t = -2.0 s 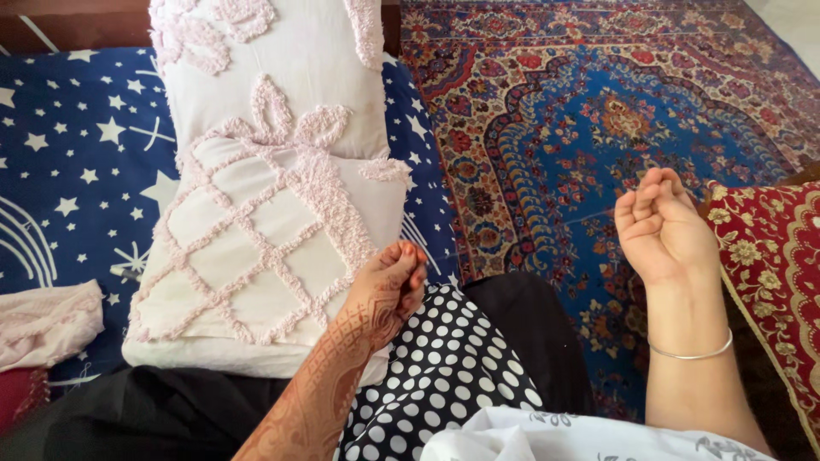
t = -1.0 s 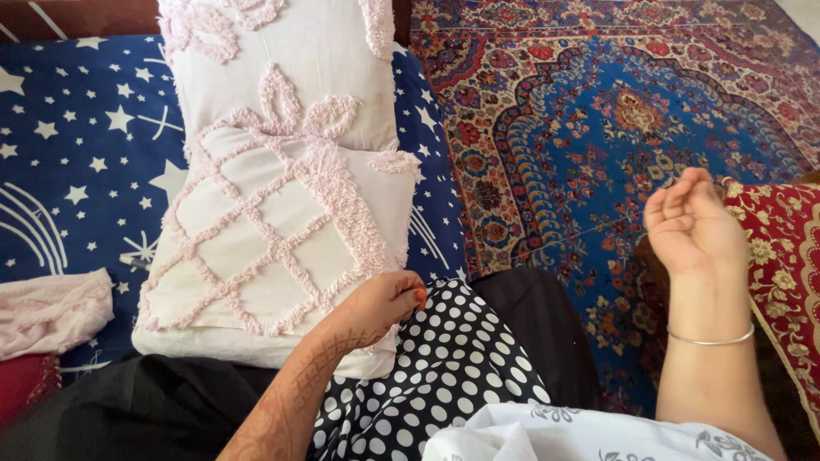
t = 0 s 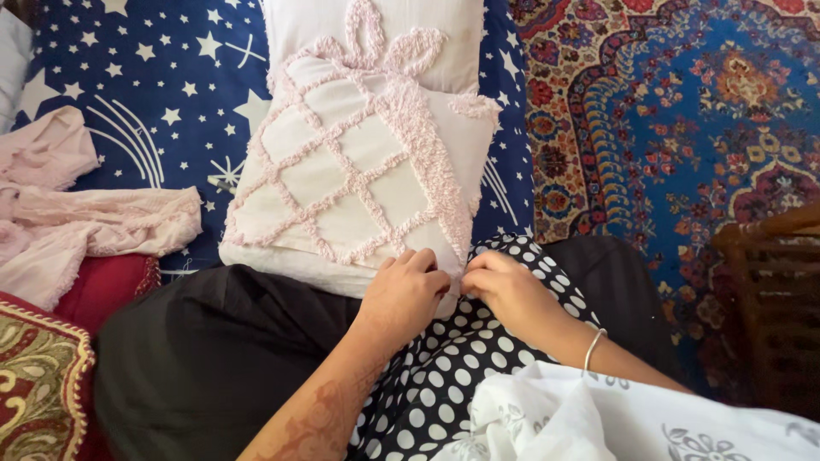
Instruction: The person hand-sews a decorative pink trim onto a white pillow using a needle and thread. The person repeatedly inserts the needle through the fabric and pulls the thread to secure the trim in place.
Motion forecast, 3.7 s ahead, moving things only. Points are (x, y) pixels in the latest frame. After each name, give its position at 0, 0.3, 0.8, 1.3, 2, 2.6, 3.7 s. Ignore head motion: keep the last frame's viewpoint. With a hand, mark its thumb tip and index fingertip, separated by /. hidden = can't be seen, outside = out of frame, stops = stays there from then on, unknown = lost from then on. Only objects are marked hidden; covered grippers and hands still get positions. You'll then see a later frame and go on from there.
right hand: (479, 290)/(468, 285) (484, 287)/(478, 284) (488, 286)/(478, 285) (482, 284)/(469, 284) (464, 290)/(461, 285) (465, 288)/(467, 277) (446, 294)/(456, 286)

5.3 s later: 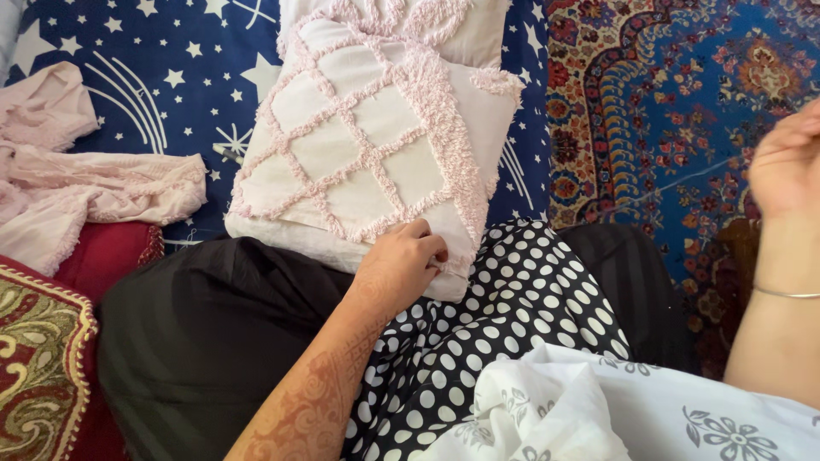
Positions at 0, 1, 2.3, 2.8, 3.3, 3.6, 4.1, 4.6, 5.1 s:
sewing needle with thread: (812, 113) (774, 114) (464, 254) (456, 254) (451, 259) (457, 267) (444, 265) (468, 259) (582, 96)
right hand: outside (764, 120)/(768, 128) (485, 268)/(473, 260) (475, 267)/(467, 264) (464, 267)/(458, 261) (460, 264)/(471, 248) (446, 272)/(453, 268) (472, 257)/(478, 253) (588, 86)/(588, 94)

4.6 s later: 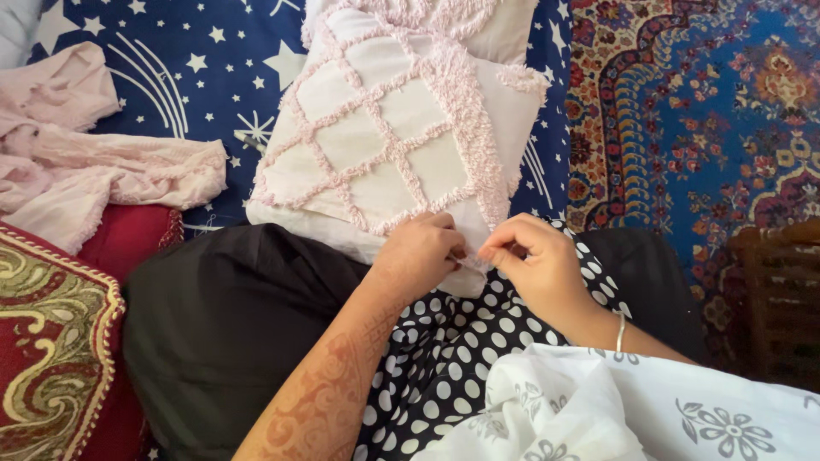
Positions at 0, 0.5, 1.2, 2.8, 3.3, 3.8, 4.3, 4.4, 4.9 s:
sewing needle with thread: (482, 255) (609, 94) (776, 33) (818, 17) (669, 69) (474, 239) (474, 244) (472, 248) (465, 250)
left hand: (454, 266)/(459, 257) (457, 272)/(461, 264) (474, 263)/(472, 260) (475, 243)/(475, 236) (434, 266)/(431, 260) (436, 259)/(440, 258) (445, 253)/(445, 248) (443, 251)/(445, 251) (430, 251)/(438, 258)
right hand: (487, 252)/(492, 249) (615, 84)/(615, 92) (783, 45)/(778, 66) outside (662, 80)/(671, 81) (485, 241)/(477, 233) (483, 250)/(480, 244) (484, 251)/(480, 247) (484, 258)/(479, 258)

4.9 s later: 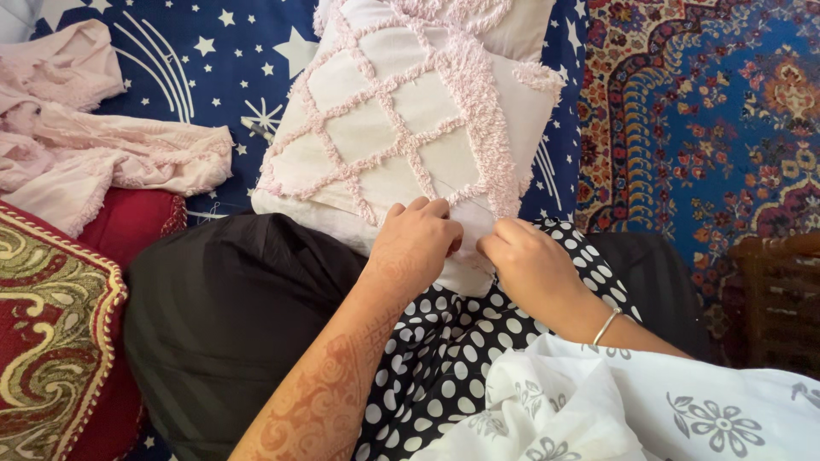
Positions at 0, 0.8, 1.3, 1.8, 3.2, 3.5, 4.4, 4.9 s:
white pillow with pink lattice trim: (405, 138) (409, 137) (409, 137) (410, 139) (414, 135) (411, 137) (412, 141) (423, 139)
sewing needle with thread: (477, 247) (470, 249) (466, 247) (462, 246) (456, 248) (448, 252) (381, 127) (361, 155)
left hand: (441, 246)/(449, 254) (444, 259)/(447, 260) (446, 256)/(449, 256) (448, 250)/(453, 248) (447, 265)/(446, 264) (440, 264)/(435, 262) (384, 137)/(382, 133) (352, 173)/(357, 167)
right hand: (495, 257)/(490, 256) (482, 257)/(480, 255) (483, 255)/(477, 255) (474, 257)/(466, 254) (478, 257)/(470, 253) (474, 243)/(476, 240) (495, 241)/(507, 252) (495, 257)/(513, 270)

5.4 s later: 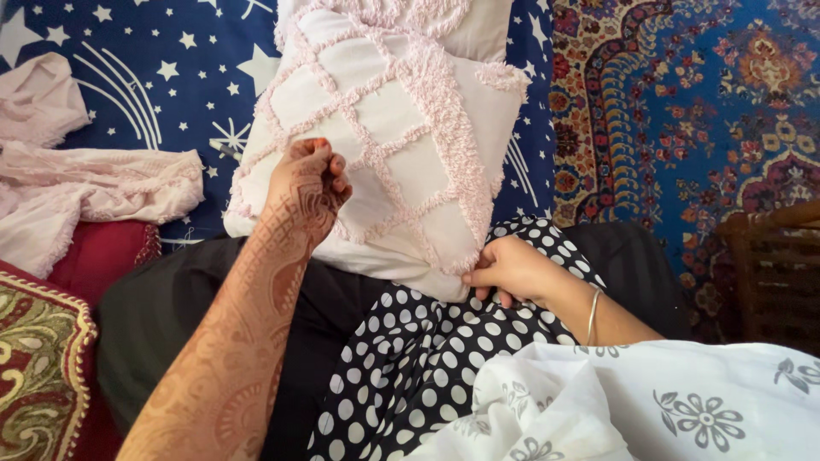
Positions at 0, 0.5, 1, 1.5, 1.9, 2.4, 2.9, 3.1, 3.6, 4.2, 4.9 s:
white pillow with pink lattice trim: (377, 151) (381, 148) (414, 171) (408, 188) (408, 188) (408, 188) (408, 188) (408, 188) (408, 188) (399, 183) (397, 183)
sewing needle with thread: (323, 146) (313, 146) (344, 157) (350, 161) (434, 151) (498, 182) (625, 142) (724, 111) (696, 112) (480, 260) (480, 250)
left hand: (326, 143)/(324, 145) (317, 147)/(317, 150) (349, 153)/(345, 159) (357, 158)/(353, 163) (432, 174)/(428, 167) (488, 193)/(480, 183) (502, 209)/(501, 208) (503, 216)/(502, 198) (451, 255)/(449, 251) (459, 276)/(461, 264) (453, 265)/(454, 260)
right hand: (465, 279)/(474, 286) (476, 277)/(479, 285) (541, 284)/(544, 295) (551, 254)/(557, 269) (497, 166)/(495, 161) (505, 188)/(500, 179) (652, 133)/(639, 138) (732, 111)/(724, 121) (721, 114)/(711, 128) (494, 269)/(487, 260) (502, 258)/(490, 250)

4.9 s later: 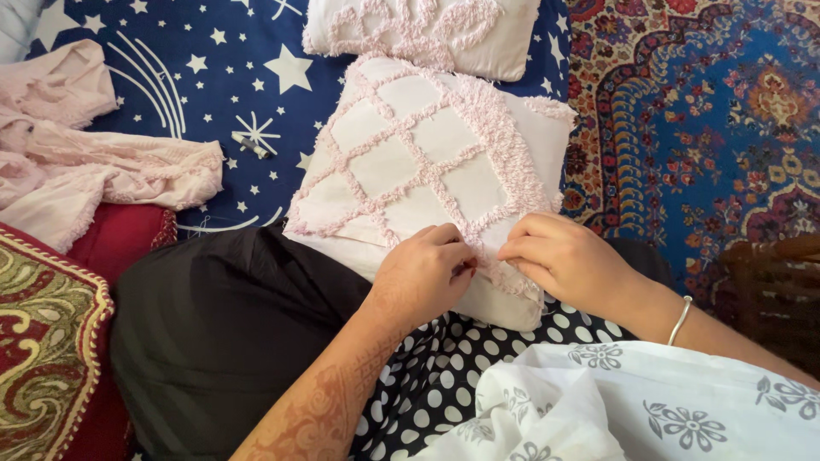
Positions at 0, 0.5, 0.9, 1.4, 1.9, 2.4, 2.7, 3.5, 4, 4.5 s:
sewing needle with thread: (496, 257) (496, 264) (500, 262) (496, 262) (490, 263) (488, 264) (489, 260) (483, 267) (481, 271) (488, 268)
left hand: (468, 271)/(469, 266) (474, 273)/(474, 265) (477, 270)/(476, 267) (475, 271)/(475, 269) (474, 279)/(471, 270) (473, 282)/(471, 281) (472, 281)/(473, 274) (472, 278)/(473, 270) (469, 284)/(462, 283) (473, 280)/(468, 279)
right hand: (517, 268)/(505, 258) (517, 277)/(509, 267) (521, 280)/(513, 268) (516, 276)/(515, 270) (510, 277)/(505, 272) (508, 274)/(510, 273) (511, 272)/(508, 268) (501, 278)/(492, 275) (505, 278)/(490, 274) (498, 273)/(496, 262)

